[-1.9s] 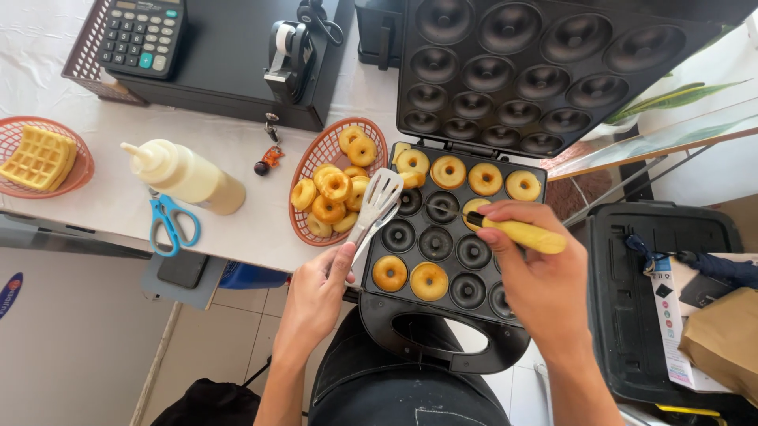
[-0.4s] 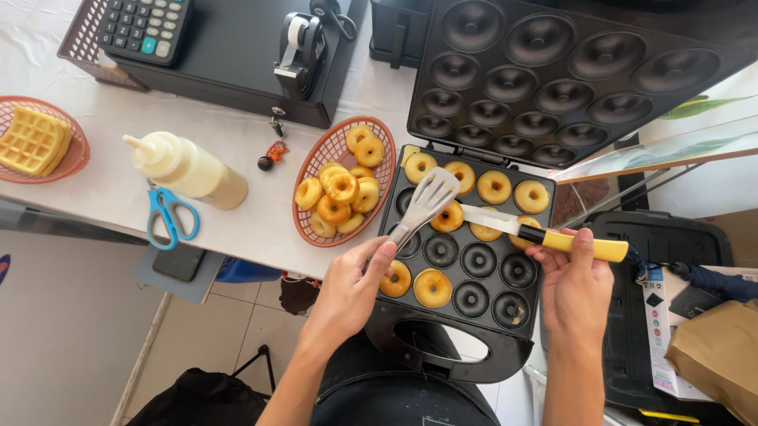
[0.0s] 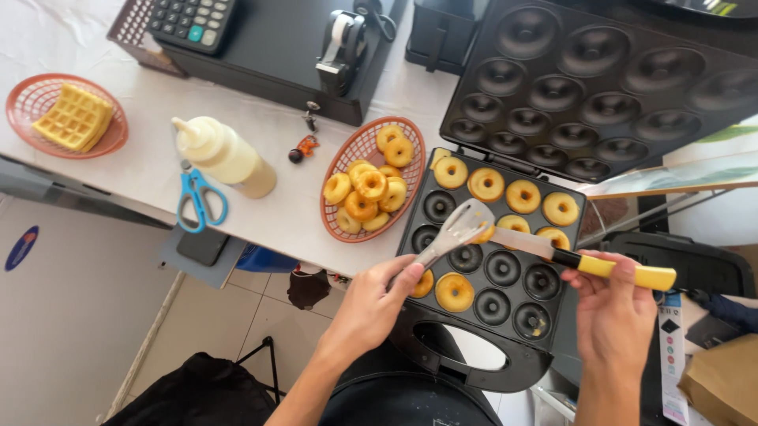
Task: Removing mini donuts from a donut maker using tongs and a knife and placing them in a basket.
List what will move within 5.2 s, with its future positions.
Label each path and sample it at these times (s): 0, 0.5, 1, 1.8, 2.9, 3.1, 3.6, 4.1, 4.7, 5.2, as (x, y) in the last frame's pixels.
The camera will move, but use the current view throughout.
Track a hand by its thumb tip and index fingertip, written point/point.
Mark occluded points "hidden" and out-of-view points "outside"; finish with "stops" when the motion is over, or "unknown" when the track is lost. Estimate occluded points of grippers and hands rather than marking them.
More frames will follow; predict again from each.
metal slotted tongs: (448, 240) (393, 197) (318, 218) (304, 247) (381, 207) (411, 202) (410, 192) (389, 188) stops
yellow-handled knife: (568, 258) (520, 203) (453, 209) (437, 237) (734, 333) (727, 330) (586, 221) (519, 178) (481, 155) (505, 155)
golden mini donut: (480, 231) (430, 182) (363, 208) (344, 218) stops
left hand: (417, 265)/(416, 260) (364, 227)/(360, 217) (280, 249)/(290, 250) (276, 282)/(296, 273) (360, 252)/(376, 258) (391, 245)/(404, 251) (397, 227)/(385, 202) (375, 222)/(363, 202) stops
right hand: (631, 262)/(600, 258) (580, 200)/(562, 199) (505, 191)/(481, 200) (473, 246)/(475, 236) outside outside/(757, 365) (637, 240)/(628, 231) (549, 196)/(574, 184) (503, 159)/(526, 144) (535, 155)/(556, 145)

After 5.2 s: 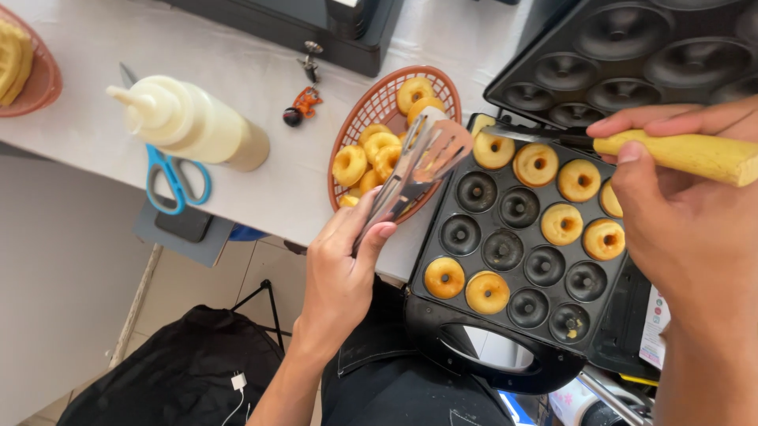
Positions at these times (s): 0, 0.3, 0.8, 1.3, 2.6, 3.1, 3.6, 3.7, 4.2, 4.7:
metal slotted tongs: (411, 175) (413, 180) (409, 186) (410, 188) (409, 184) (406, 189) (406, 191) (405, 189) (388, 187) (387, 190)
yellow-handled knife: (583, 142) (595, 138) (591, 132) (599, 133) (584, 144) (587, 139) (573, 141) (575, 139) (589, 133) (616, 131)
left hand: (391, 220)/(377, 188) (392, 229)/(377, 194) (390, 233)/(376, 198) (391, 233)/(376, 200) (392, 231)/(374, 197) (388, 234)/(371, 199) (389, 238)/(371, 200) (387, 236)/(368, 200) (372, 234)/(354, 199) (371, 237)/(355, 202)
right hand: (629, 147)/(669, 137) (652, 142)/(676, 128) (651, 133)/(671, 119) (660, 137)/(675, 127) (640, 154)/(662, 148) (648, 155)/(663, 147) (617, 145)/(652, 136) (620, 144)/(652, 135) (643, 135)/(673, 124) (679, 127)/(697, 118)

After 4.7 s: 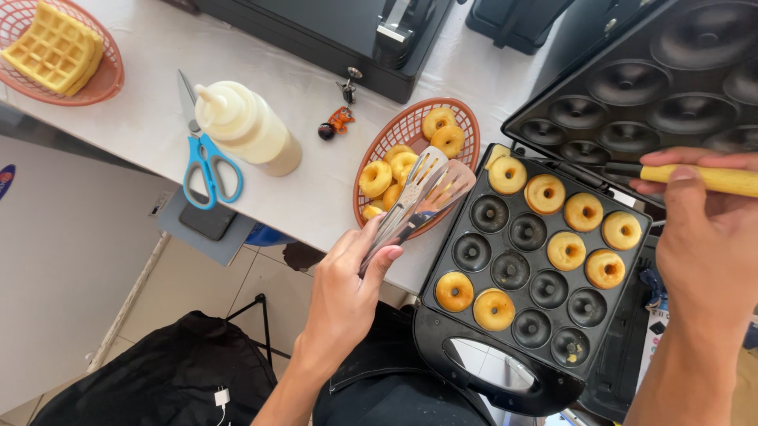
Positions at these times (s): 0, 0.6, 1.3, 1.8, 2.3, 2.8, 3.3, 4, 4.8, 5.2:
metal slotted tongs: (416, 205) (430, 202) (429, 201) (421, 200) (424, 203) (423, 205) (422, 205) (424, 206) (423, 209) (430, 215)
yellow-handled knife: (628, 170) (642, 174) (630, 171) (648, 189) (592, 182) (582, 159) (595, 164) (584, 165) (563, 166) (627, 175)
scrap of cooked batter: (497, 153) (497, 153) (497, 153) (497, 153) (497, 153) (497, 153) (497, 153) (497, 153) (496, 132) (517, 146)
left hand: (398, 246)/(384, 214) (410, 245)/(395, 211) (412, 242)/(395, 209) (401, 241)/(386, 210) (403, 245)/(388, 211) (403, 246)/(388, 214) (401, 248)/(388, 214) (405, 248)/(388, 214) (403, 251)/(387, 216) (410, 257)/(394, 221)
right hand: (685, 172)/(701, 165) (696, 174)/(711, 168) (684, 185)/(700, 177) (701, 199)/(719, 191) (639, 191)/(676, 182) (616, 152)/(656, 141) (638, 159)/(679, 154) (623, 160)/(669, 151) (573, 173)/(605, 160) (667, 173)/(716, 173)

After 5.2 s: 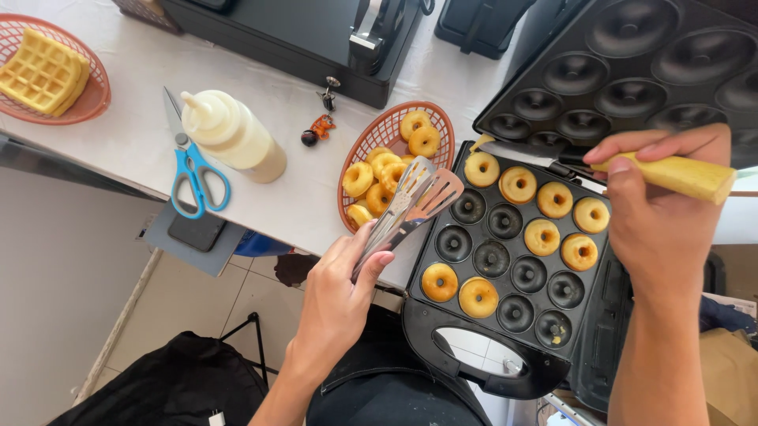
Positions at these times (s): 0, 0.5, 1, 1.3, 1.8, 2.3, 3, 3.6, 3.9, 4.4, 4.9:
metal slotted tongs: (406, 211) (412, 214) (420, 220) (464, 231) (508, 243) (507, 247) (504, 239) (492, 238) (494, 240) (499, 245) (507, 253)
yellow-handled knife: (578, 160) (569, 166) (680, 228) (710, 293) (659, 311) (642, 313) (639, 305) (619, 294) stops
left hand: (389, 251)/(373, 220) (395, 254)/(378, 222) (403, 254)/(387, 234) (436, 265)/(423, 247) (485, 272)/(474, 249) (487, 274)/(472, 246) (481, 268)/(467, 237) (471, 274)/(454, 242) (473, 277)/(456, 247) (484, 280)/(461, 248) (492, 278)/(469, 269)
right hand: (611, 155)/(651, 152) (598, 168)/(635, 160) outside/(739, 247) outside/(754, 322) (730, 324)/(723, 334) (693, 321)/(700, 333) (687, 327)/(688, 334) (678, 323)/(665, 313) (686, 326)/(671, 312) (683, 328)/(670, 317) (680, 323)/(670, 317)

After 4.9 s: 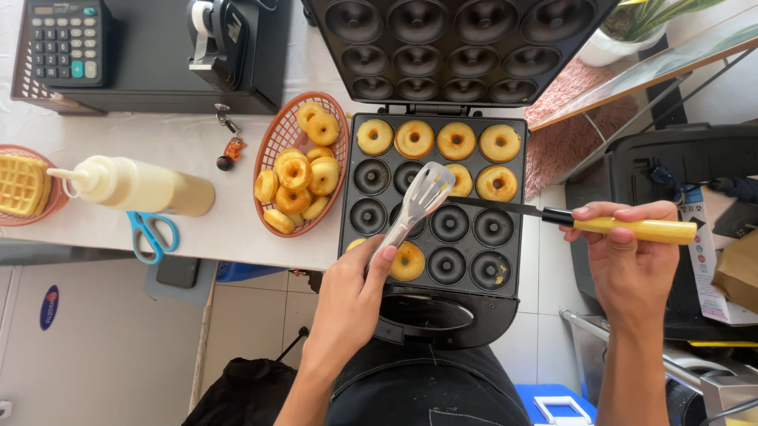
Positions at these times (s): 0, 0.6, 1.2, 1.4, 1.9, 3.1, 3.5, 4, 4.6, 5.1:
yellow-handled knife: (558, 217) (563, 214) (564, 221) (573, 221) (564, 227) (562, 226) (562, 235) (566, 232) (556, 222) (562, 231)
left hand: (389, 244)/(387, 239) (393, 247)/(388, 244) (395, 250)/(392, 249) (395, 247)/(395, 249) (394, 248)/(393, 249) (393, 251)/(391, 251) (394, 246)/(395, 250) (392, 247)/(392, 258) (394, 248)/(391, 268) (397, 237)/(395, 269)
right hand: (623, 231)/(621, 226) (630, 232)/(628, 226) (623, 245)/(628, 239) (638, 245)/(646, 232) (605, 238)/(636, 244) (601, 240)/(633, 242) (601, 247)/(635, 252) (605, 241)/(636, 244) (589, 238)/(624, 235) (598, 245)/(630, 246)

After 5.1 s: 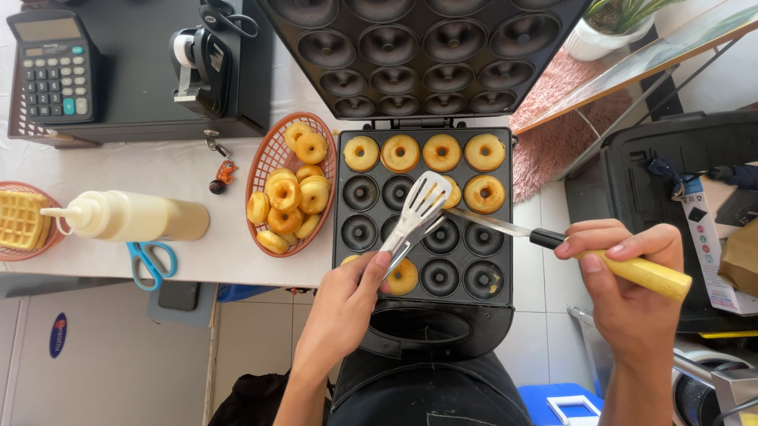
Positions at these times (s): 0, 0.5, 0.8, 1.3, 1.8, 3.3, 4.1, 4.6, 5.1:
metal slotted tongs: (411, 221) (411, 220) (410, 220) (415, 205) (381, 190) (224, 247) (281, 229) (393, 227) (421, 224)
yellow-handled knife: (548, 239) (548, 233) (574, 224) (543, 200) (540, 202) (337, 198) (602, 200) (625, 243) (612, 240)
golden mini donut: (443, 192) (445, 188) (446, 189) (448, 176) (450, 175) (273, 219) stops
left hand: (383, 252)/(386, 282) (382, 253)/(382, 288) (382, 255)/(380, 290) (384, 242)/(388, 250) (352, 223)/(376, 248) (200, 290)/(232, 269) (270, 276)/(271, 254) (373, 267)/(364, 242) (402, 260)/(393, 235)
right hand: (584, 252)/(616, 252) (582, 250)/(617, 250) (617, 240)/(651, 241) (586, 210)/(599, 205) (598, 201)/(584, 196) (375, 179)/(367, 170) (707, 241)/(675, 222) (717, 277)/(699, 268) (696, 272)/(680, 264)

